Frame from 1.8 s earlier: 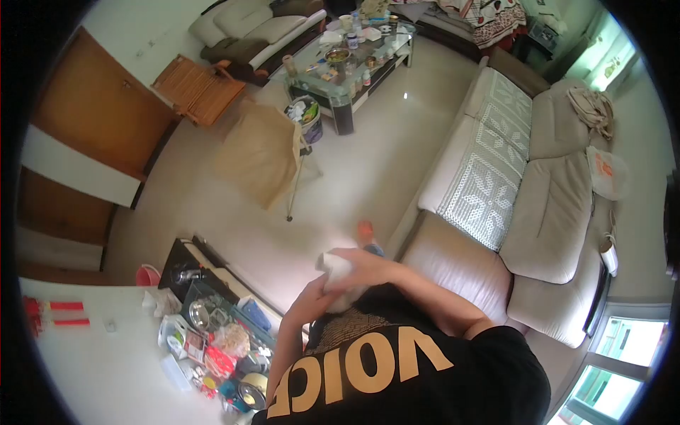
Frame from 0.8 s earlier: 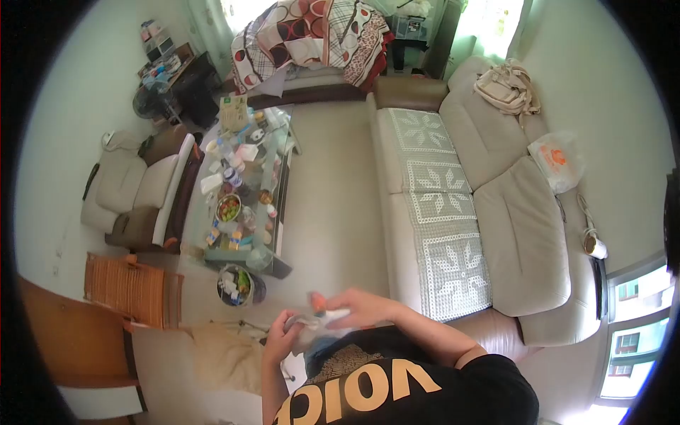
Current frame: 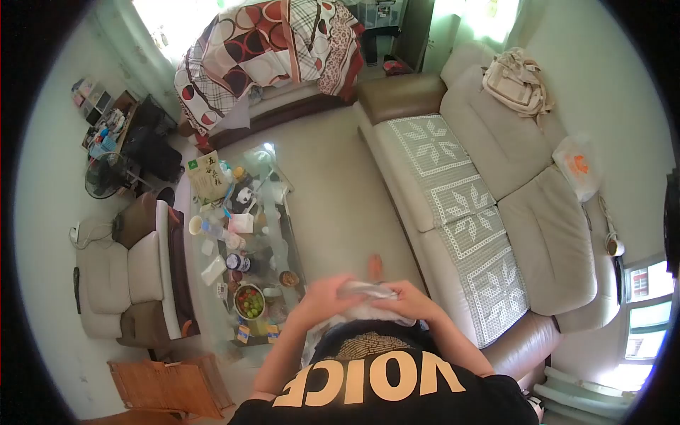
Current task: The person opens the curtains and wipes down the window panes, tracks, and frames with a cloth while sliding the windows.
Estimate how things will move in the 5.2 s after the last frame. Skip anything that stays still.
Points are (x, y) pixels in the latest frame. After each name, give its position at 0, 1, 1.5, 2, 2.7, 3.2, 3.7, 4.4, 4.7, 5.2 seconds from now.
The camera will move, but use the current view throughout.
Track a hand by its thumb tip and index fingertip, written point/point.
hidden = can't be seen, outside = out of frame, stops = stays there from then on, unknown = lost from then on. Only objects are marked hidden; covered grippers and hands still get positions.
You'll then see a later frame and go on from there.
white cleaning cloth: (361, 302) (304, 89) (311, 56) (318, 37) (341, 19) (373, 16) (439, 30) (487, 35) (494, 27) (504, 36)
pale green curtain with flower vase pattern: (475, 27) (475, 27) (475, 27) (475, 27) (475, 27) (475, 27) (475, 27) (475, 27) (475, 27) (492, 6)
left hand: (360, 299)/(354, 285) (291, 91)/(289, 88) (306, 41)/(307, 40) (322, 28)/(328, 24) (336, 15)/(339, 9) (337, 13)/(340, 12) (364, 12)/(365, 12) (410, 7)/(412, 6) (413, 6)/(415, 6) (419, 4)/(421, 5)
right hand: (373, 306)/(368, 297) (325, 91)/(326, 86) (324, 75)/(326, 71) (312, 48)/(307, 48) (346, 14)/(342, 15) (378, 13)/(375, 15) (449, 25)/(456, 26) (499, 28)/(502, 31) (503, 16)/(518, 22) (516, 27)/(519, 32)

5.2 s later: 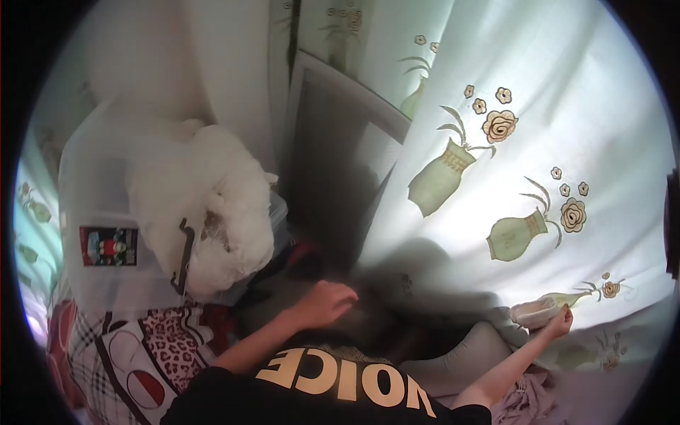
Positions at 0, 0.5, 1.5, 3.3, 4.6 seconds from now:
white cleaning cloth: (533, 312) (430, 270) (629, 257) (654, 189) hidden
pale green curtain with flower vase pattern: (521, 175) (502, 180) (372, 78) (445, 52) (477, 105)
left hand: (350, 307)/(355, 300) (425, 233)/(422, 159) (383, 27)/(348, 3) (494, 121)/(518, 119) (582, 206)/(595, 156)
right hand: (567, 303)/(566, 308) (447, 223)/(448, 218) (636, 269)/(647, 280) unknown

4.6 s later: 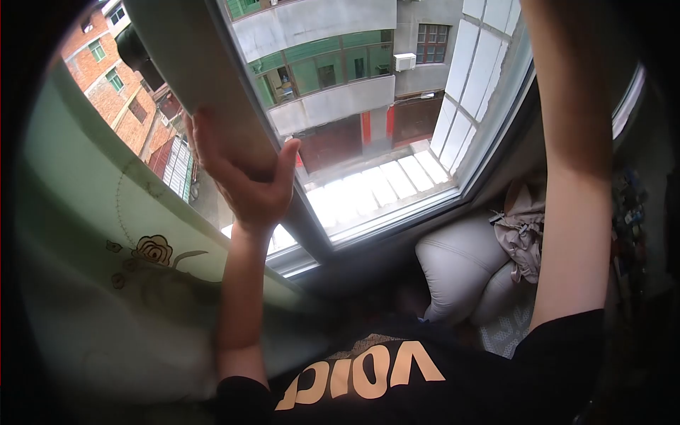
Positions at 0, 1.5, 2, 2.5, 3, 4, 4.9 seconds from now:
white cleaning cloth: hidden (464, 71) (431, 202) hidden hidden (367, 118) (419, 229)
left hand: (295, 143)/(197, 119) (273, 143)/(204, 141) (282, 146)/(218, 131) unknown
right hand: outside (452, 76)/(446, 56) (423, 207)/(422, 195) unknown

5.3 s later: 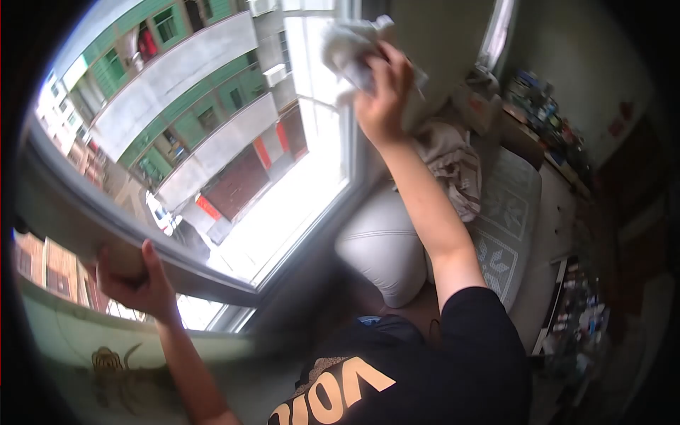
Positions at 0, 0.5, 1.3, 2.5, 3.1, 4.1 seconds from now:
white cleaning cloth: (363, 55) (345, 132) (273, 286) (149, 298) (76, 291) (63, 360)
pale green curtain with flower vase pattern: (112, 356) (112, 356) (112, 356) outside outside hidden
left hand: (144, 241)/(99, 249) (137, 245)/(97, 255) (105, 329)/(84, 331) unknown
right hand: (368, 79)/(365, 57) (338, 147)/(339, 132) (275, 287)/(270, 276) (159, 306)/(137, 286) (81, 300)/(57, 273) unknown

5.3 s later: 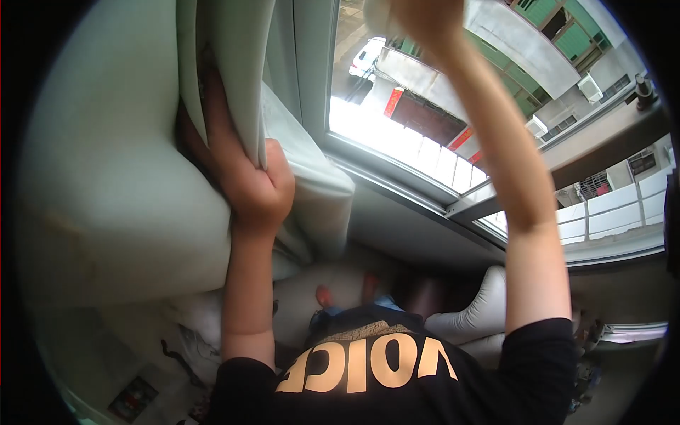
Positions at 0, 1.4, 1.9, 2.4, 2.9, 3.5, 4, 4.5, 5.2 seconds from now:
white cleaning cloth: (382, 15) hidden (469, 158) (427, 185) (437, 109) hidden hidden hidden (519, 119)
pale green curtain with flower vase pattern: (186, 159) hidden (175, 132) (199, 109) (193, 102) (148, 105) (126, 108) (153, 109) (192, 113)

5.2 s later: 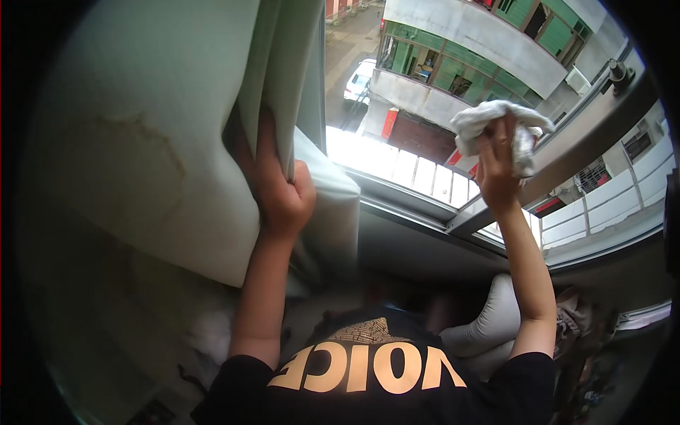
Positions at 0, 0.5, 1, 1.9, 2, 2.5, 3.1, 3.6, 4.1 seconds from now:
white cleaning cloth: (499, 130) (471, 185) (434, 212) (375, 185) (393, 194) (433, 209) (644, 184) (558, 191) (474, 240)
pale green curtain with flower vase pattern: (212, 154) (225, 97) (228, 68) (233, 55) (228, 63) (254, 103) (269, 88) (277, 48) (277, 64)
left hand: (283, 161)/(261, 116) (298, 145)/(278, 100) (300, 142)/(286, 97) (296, 142)/(275, 102) (295, 143)/(275, 103) (312, 144)/(296, 95) (332, 129)/(323, 82) (330, 129)/(326, 84) (332, 128)/(328, 86)
right hand: (485, 147)/(476, 129) (445, 185)/(465, 170) (421, 221)/(425, 208) (368, 195)/(363, 182) (389, 202)/(385, 187) (431, 217)/(428, 201) (651, 189)/(660, 187) (548, 187)/(566, 189) (468, 234)/(488, 227)

